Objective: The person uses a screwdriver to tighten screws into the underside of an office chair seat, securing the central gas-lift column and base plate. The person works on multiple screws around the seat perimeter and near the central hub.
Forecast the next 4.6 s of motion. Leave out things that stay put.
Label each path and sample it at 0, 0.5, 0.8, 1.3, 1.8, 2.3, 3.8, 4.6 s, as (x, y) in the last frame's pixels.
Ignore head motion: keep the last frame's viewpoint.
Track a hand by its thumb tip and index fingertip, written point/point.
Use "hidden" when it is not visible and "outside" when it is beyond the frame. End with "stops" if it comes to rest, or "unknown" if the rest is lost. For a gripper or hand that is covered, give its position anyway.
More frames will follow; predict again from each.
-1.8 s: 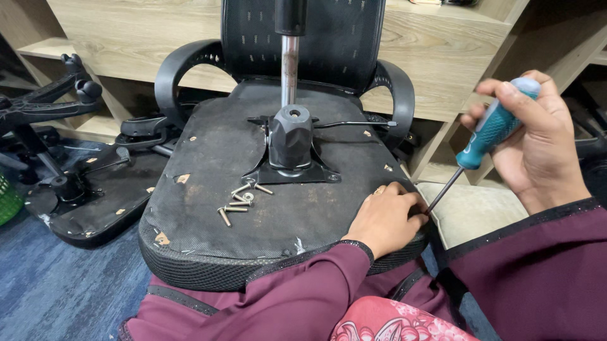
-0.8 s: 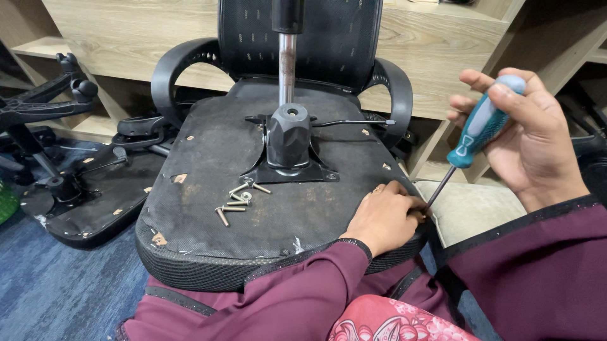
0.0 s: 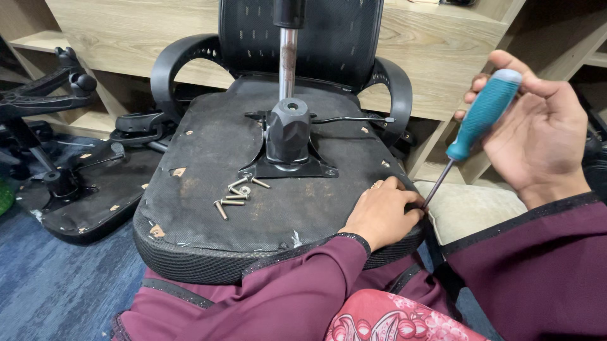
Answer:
teal and gray screwdriver: (469, 134) (478, 140) (470, 137) (476, 138) (475, 139) (467, 138) (455, 134) (463, 135)
right hand: (528, 80)/(499, 62) (503, 86)/(515, 62) (527, 86)/(508, 67) (546, 79)/(506, 70) (509, 78)/(498, 69) (485, 95)/(495, 68) (493, 94)/(485, 60) (498, 92)/(492, 69)

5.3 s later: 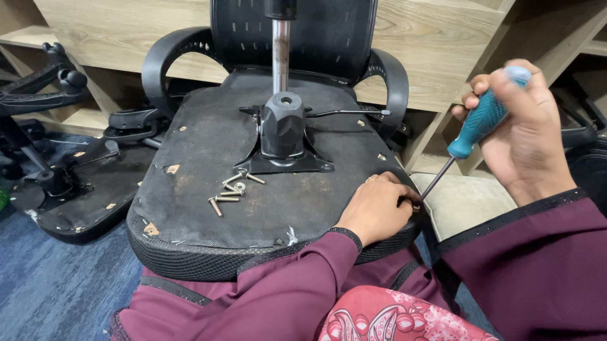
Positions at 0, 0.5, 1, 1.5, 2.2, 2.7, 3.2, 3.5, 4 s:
teal and gray screwdriver: (472, 132) (472, 130) (471, 131) (467, 132) (466, 132) (470, 132) (474, 133) (465, 130) (460, 130)
right hand: (498, 75)/(507, 60) (496, 74)/(515, 59) (491, 73)/(510, 58) (495, 73)/(501, 58) (508, 79)/(494, 58) (512, 66)/(505, 64) (510, 71)/(514, 60) (508, 79)/(499, 60) (505, 82)/(490, 57)

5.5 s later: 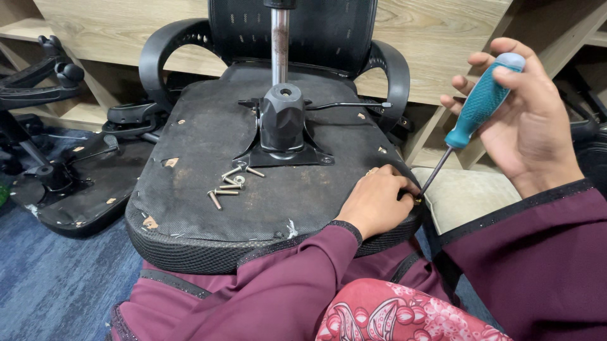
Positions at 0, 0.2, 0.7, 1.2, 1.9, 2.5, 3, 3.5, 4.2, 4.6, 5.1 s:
teal and gray screwdriver: (469, 121) (462, 119) (464, 120) (469, 119) (471, 119) (470, 120) (474, 121) (473, 122) (465, 118) (475, 121) (481, 124)
left hand: (408, 198)/(416, 194) (409, 197)/(415, 192) (409, 197)/(416, 193) (411, 199)/(418, 195) (417, 209)/(413, 199) (424, 218)/(422, 208) (423, 215)/(421, 207) stops
right hand: (500, 71)/(496, 42) (513, 71)/(495, 38) (520, 73)/(507, 42) (513, 70)/(498, 47) (532, 75)/(495, 47) (524, 70)/(501, 45) (491, 75)/(500, 47) (489, 79)/(501, 49) (508, 75)/(501, 41) (520, 67)/(509, 42) (509, 65)/(515, 43)

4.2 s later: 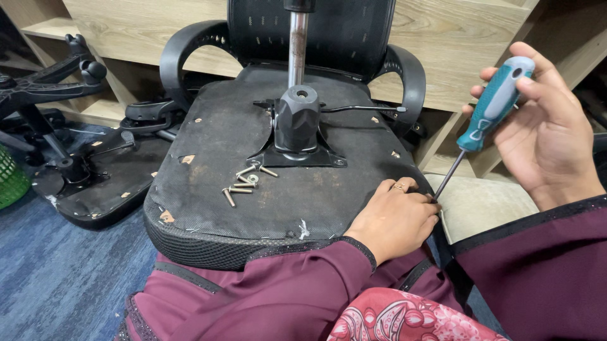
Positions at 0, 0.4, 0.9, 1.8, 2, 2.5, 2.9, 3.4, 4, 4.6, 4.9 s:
teal and gray screwdriver: (481, 124) (491, 128) (497, 130) (488, 127) (483, 127) (477, 125) (484, 126) (486, 128) (495, 131) (486, 128) (482, 127)
right hand: (526, 82)/(520, 49) (538, 75)/(528, 50) (527, 72)/(533, 51) (549, 76)/(522, 44) (514, 86)/(523, 55) (519, 88)/(520, 47) (539, 82)/(521, 45) (498, 84)/(519, 49) (515, 77)/(533, 63) (515, 77)/(521, 54) (547, 81)/(520, 50)

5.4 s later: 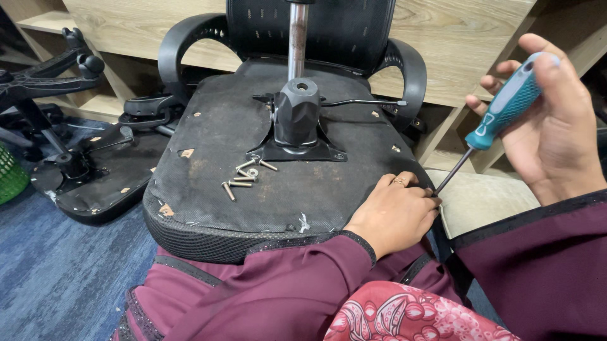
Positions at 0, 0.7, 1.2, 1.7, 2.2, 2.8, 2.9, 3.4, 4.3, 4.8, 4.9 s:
right hand: (547, 59)/(526, 42) (537, 76)/(521, 44) (545, 78)/(529, 46) (550, 68)/(527, 39) (564, 70)/(534, 36) (547, 72)/(527, 41) (548, 76)/(521, 36) (535, 73)/(525, 39) (522, 76)/(521, 41) (536, 75)/(524, 38) (528, 79)/(528, 37)

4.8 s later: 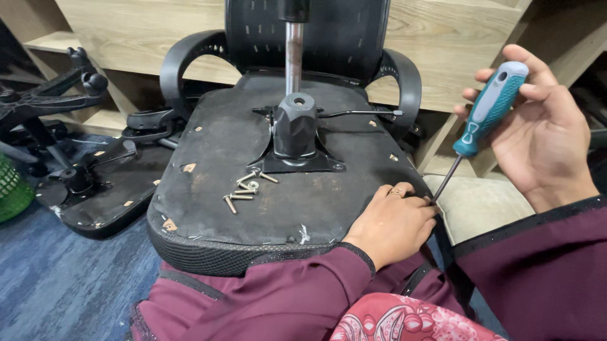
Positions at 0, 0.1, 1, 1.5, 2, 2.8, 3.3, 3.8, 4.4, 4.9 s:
right hand: (522, 85)/(510, 49) (515, 89)/(513, 49) (534, 88)/(514, 55) (506, 86)/(506, 58) (503, 85)/(500, 62) (505, 83)/(512, 53) (501, 85)/(506, 55) (503, 85)/(502, 53) (502, 88)/(510, 50) (531, 83)/(510, 45)

